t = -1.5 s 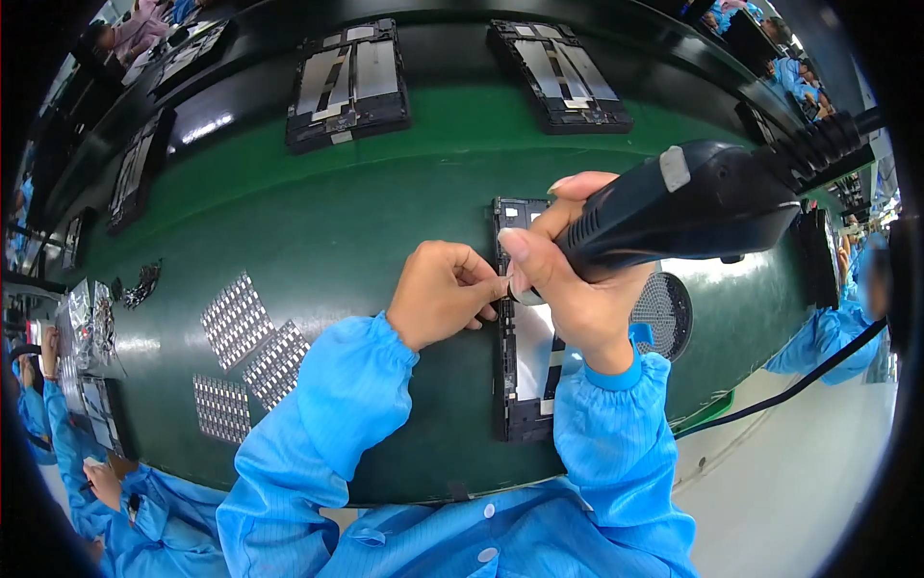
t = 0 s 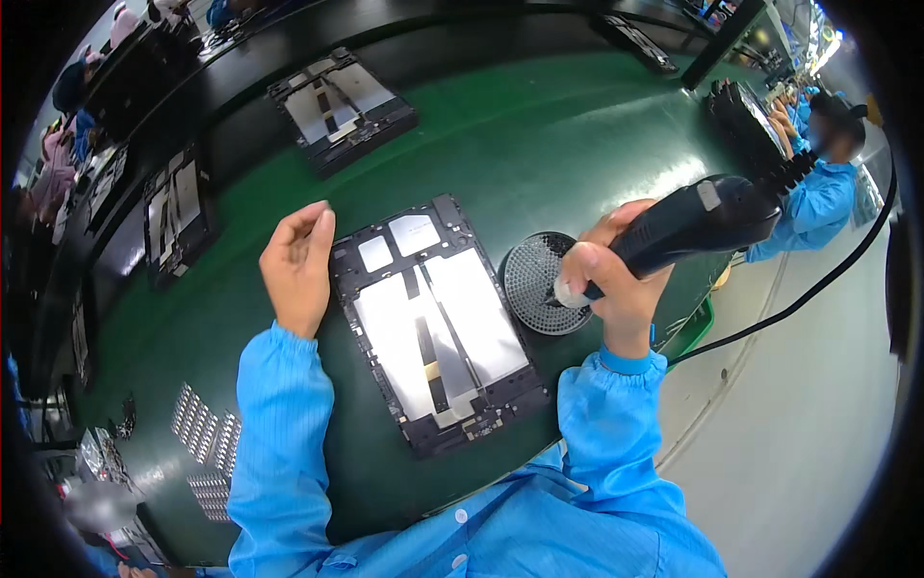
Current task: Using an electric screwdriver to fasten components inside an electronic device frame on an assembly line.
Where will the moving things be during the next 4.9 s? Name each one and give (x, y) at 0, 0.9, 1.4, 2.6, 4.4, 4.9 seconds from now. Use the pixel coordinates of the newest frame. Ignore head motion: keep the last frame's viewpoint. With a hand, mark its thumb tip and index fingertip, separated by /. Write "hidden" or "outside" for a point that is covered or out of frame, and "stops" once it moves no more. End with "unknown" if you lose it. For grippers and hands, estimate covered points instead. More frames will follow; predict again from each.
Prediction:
black electric screwdriver: (681, 231) (669, 222) (672, 216) (600, 204) (612, 188) (634, 180)
left hand: (326, 219)/(323, 207) (381, 222)/(369, 224) (387, 212)/(378, 219) (424, 216)/(415, 223) (413, 220)/(401, 226) (420, 220)/(411, 222)
right hand: (580, 250)/(617, 209) (564, 262)/(597, 214) (575, 252)/(604, 209) (518, 243)/(534, 203) (551, 205)/(567, 186) (568, 195)/(586, 165)

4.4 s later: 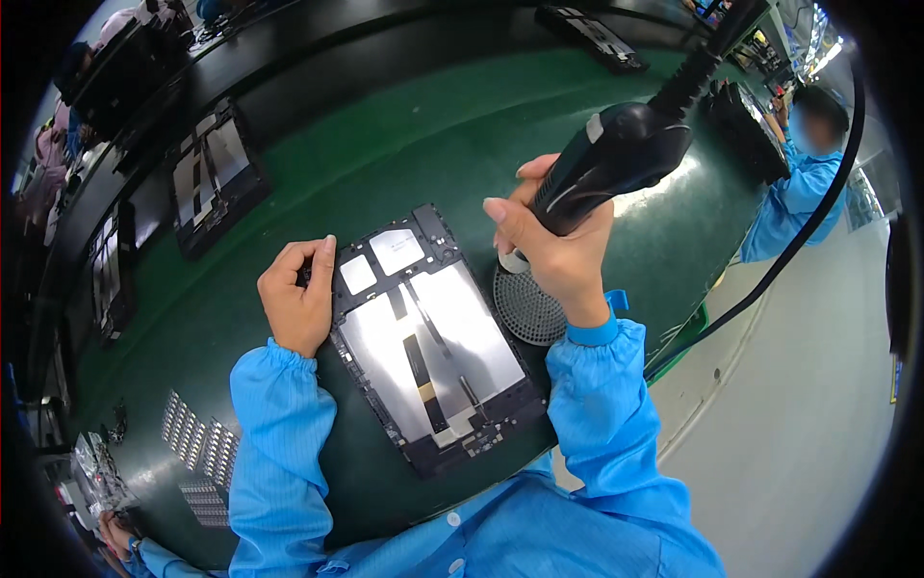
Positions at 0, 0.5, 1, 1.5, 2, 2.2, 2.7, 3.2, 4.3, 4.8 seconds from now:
black electric screwdriver: (599, 171) (584, 172) (393, 198) (416, 210) (380, 238) (365, 249) (313, 273) (286, 239) (459, 302) (490, 320)
black tablet frame with silver panels: (430, 340) (430, 340) (430, 340) (430, 340) (430, 340) (430, 340) (430, 340) (418, 362) (272, 267) (197, 145)
left hand: (328, 243)/(324, 249) (336, 243)/(333, 243) (331, 251)/(331, 247) (339, 310)/(340, 283) (369, 364)/(366, 347) (366, 363)/(360, 352) (367, 385)/(348, 368) (404, 431)/(385, 390) (373, 365)/(367, 333) (161, 299)/(147, 256)
right hand: (491, 209)/(519, 175) (442, 221)/(487, 150) (304, 290)/(314, 236) (310, 293)/(330, 218) (289, 324)/(296, 248) (284, 326)/(287, 250) (260, 331)/(262, 244) (248, 316)/(254, 258) (325, 332)/(350, 238) (377, 365)/(387, 265)

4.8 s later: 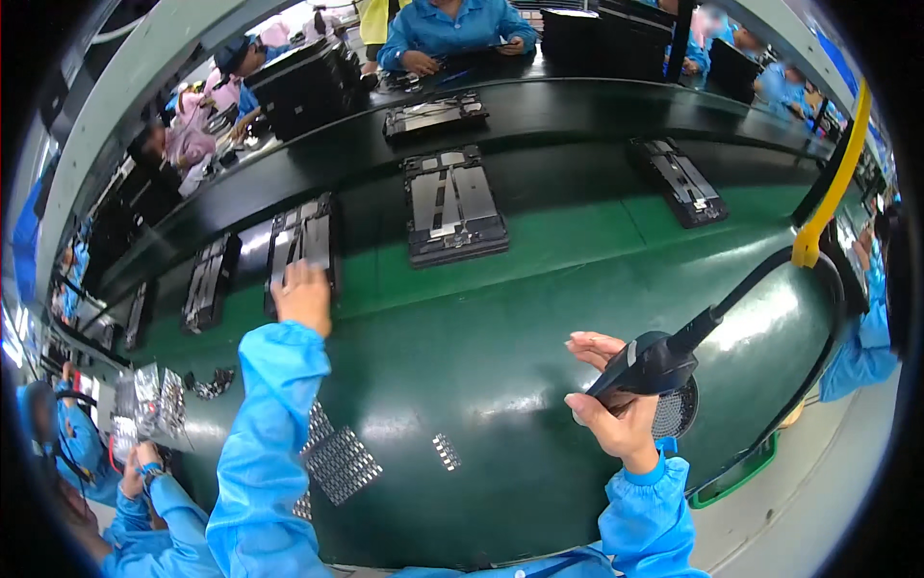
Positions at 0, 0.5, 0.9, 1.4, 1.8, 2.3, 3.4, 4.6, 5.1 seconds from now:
black electric screwdriver: (644, 367) (633, 365) (754, 337) (770, 357) (799, 315) (797, 307) (810, 303) (814, 289) (839, 321)
black tablet frame with silver panels: (300, 253) (292, 252) (500, 360) (564, 401) (608, 386) (608, 386) (608, 386) (608, 386) (654, 383)
round perforated screw tray: (668, 405) (668, 405) (668, 405) (668, 405) (668, 405) (689, 365) (719, 314) (742, 401) (742, 401)
left hand: (310, 309)/(313, 267) (241, 284)/(243, 258) (436, 406)/(442, 365) (545, 509)/(552, 476) (640, 478)/(665, 407) (694, 399)/(717, 331) (724, 346)/(732, 279) (724, 435)/(717, 387) (690, 485)/(700, 442)
right hand: (571, 391)/(600, 334) (577, 396)/(607, 340) (764, 373)/(695, 322) (785, 386)/(729, 329) (803, 326)/(781, 302) (793, 324)/(784, 301) (771, 307)/(795, 295) (787, 292)/(798, 290) (786, 334)/(806, 301)

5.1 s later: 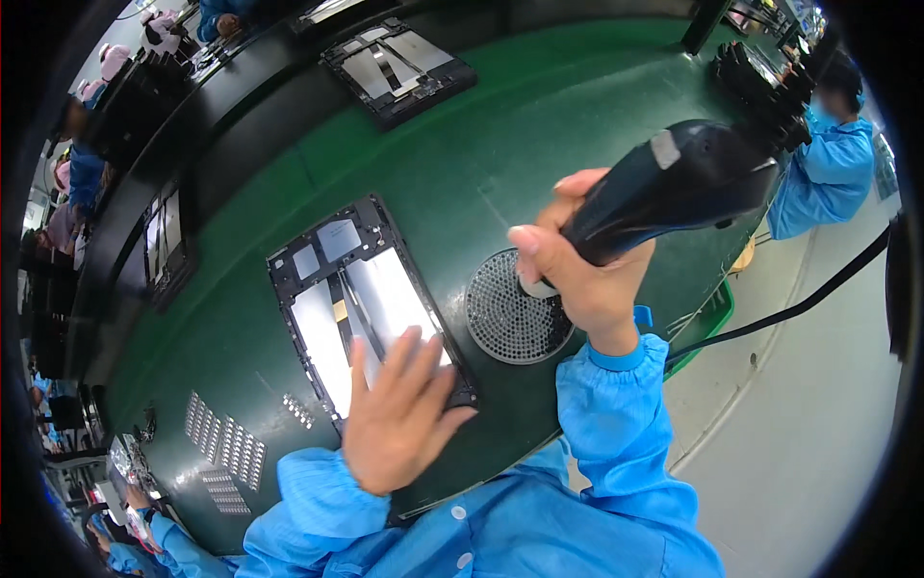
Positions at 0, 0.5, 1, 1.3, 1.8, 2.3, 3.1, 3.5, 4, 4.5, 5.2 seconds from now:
black electric screwdriver: (657, 195) (632, 194) (614, 219) (612, 255) (588, 292) (526, 310) (550, 303) (552, 313) (560, 330) (293, 300) (301, 241)
black tablet frame with silver panels: (370, 318) (379, 323) (369, 335) (359, 333) (359, 333) (359, 333) (359, 333) (359, 333) (368, 330) (419, 349) (443, 352)
short strip of metal brackets: (297, 410) (297, 410) (297, 410) (297, 410) (327, 400) (314, 408) stops
left hand: (460, 422)/(449, 377) (424, 445)/(400, 402) (434, 454)/(400, 409) (287, 427)/(286, 411) (297, 421)/(289, 406) (289, 420)/(287, 413) (296, 338)/(297, 331) (298, 329)/(296, 325) (308, 326)/(284, 244) (360, 342)/(325, 260) (367, 323)/(334, 244)
right hand: (520, 233)/(559, 173) (505, 238)/(537, 184) (499, 251)/(539, 188) (521, 261)/(565, 177) (477, 294)/(521, 196) (414, 318)/(463, 230) (428, 319)/(476, 234) (419, 327)/(477, 246) (418, 333)/(479, 248) (266, 360)/(238, 299) (270, 338)/(254, 262)

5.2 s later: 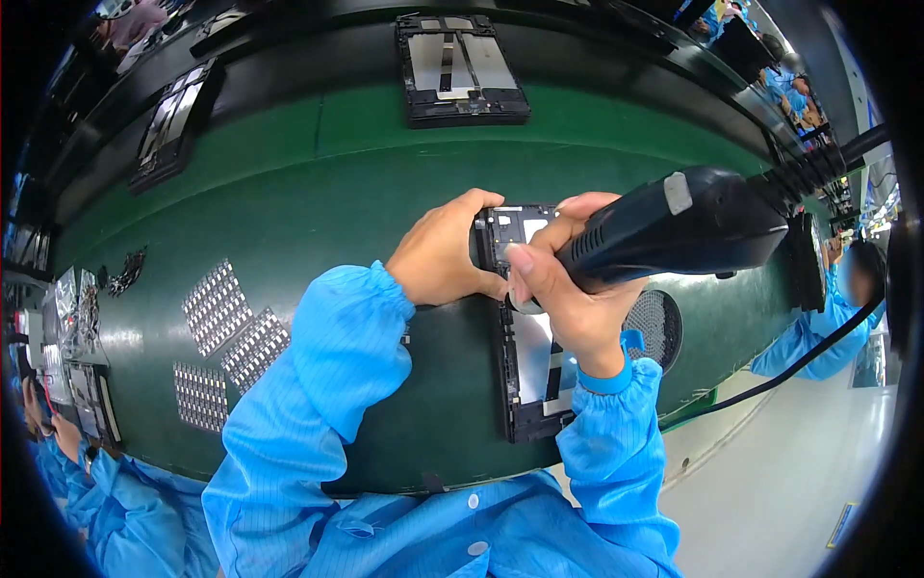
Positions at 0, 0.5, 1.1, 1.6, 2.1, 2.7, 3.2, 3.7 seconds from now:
black electric screwdriver: (661, 234) (699, 258) (780, 298) (774, 285) (809, 310) (778, 285) (776, 280) (773, 276)
black tablet frame with silver panels: (546, 324) (564, 329) (581, 317) (590, 318) (579, 321) (578, 319) stops
left hand: (500, 275)/(500, 199) (527, 294)/(510, 209) (523, 276)/(515, 209) (525, 275)/(517, 205) (527, 276)/(525, 207) (519, 274)/(517, 206) stops
right hand: (515, 256)/(566, 198) (536, 273)/(591, 208) (721, 277)/(747, 264) (709, 269)/(737, 252) (744, 284)/(786, 255) (721, 264)/(746, 253) (712, 263)/(735, 253) (708, 261)/(729, 250)

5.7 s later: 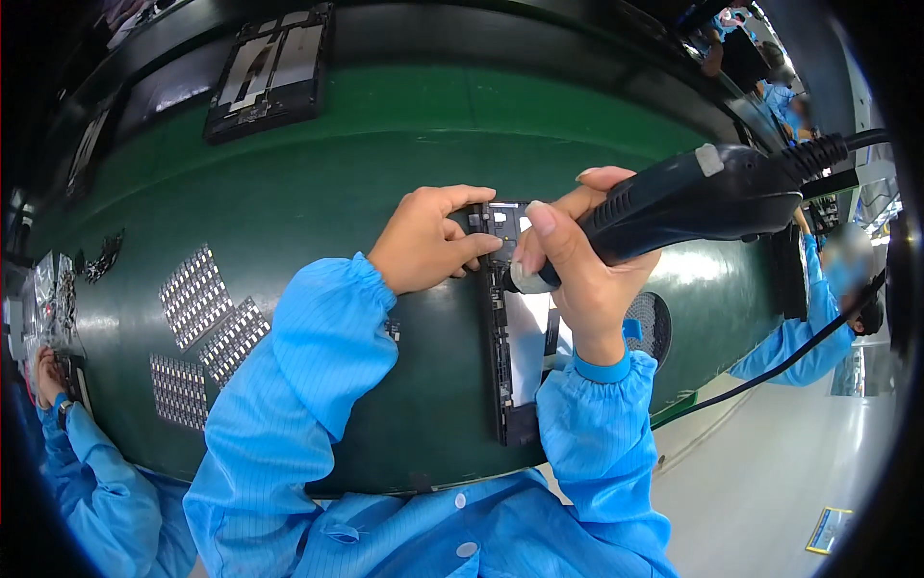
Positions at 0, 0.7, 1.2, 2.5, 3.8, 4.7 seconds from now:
black electric screwdriver: (667, 207) (670, 236) (766, 308) (677, 277) (762, 289) (794, 295)
black tablet frame with silver panels: (541, 321) (538, 327) (551, 283) (490, 57) stops
black tablet frame with silver panels: (270, 72) (270, 72) (270, 72) (203, 50) (612, 303) (711, 289)
left hand: (494, 244)/(489, 202) (493, 246)/(489, 199) (511, 405)/(533, 385) (113, 111)/(117, 73) (550, 424)/(577, 407) (623, 333)/(637, 316)
right hand: (538, 211)/(583, 171) (509, 241)/(566, 190) (794, 353)/(754, 239) (634, 301)/(663, 262) (716, 274)/(734, 265) (752, 284)/(769, 260)

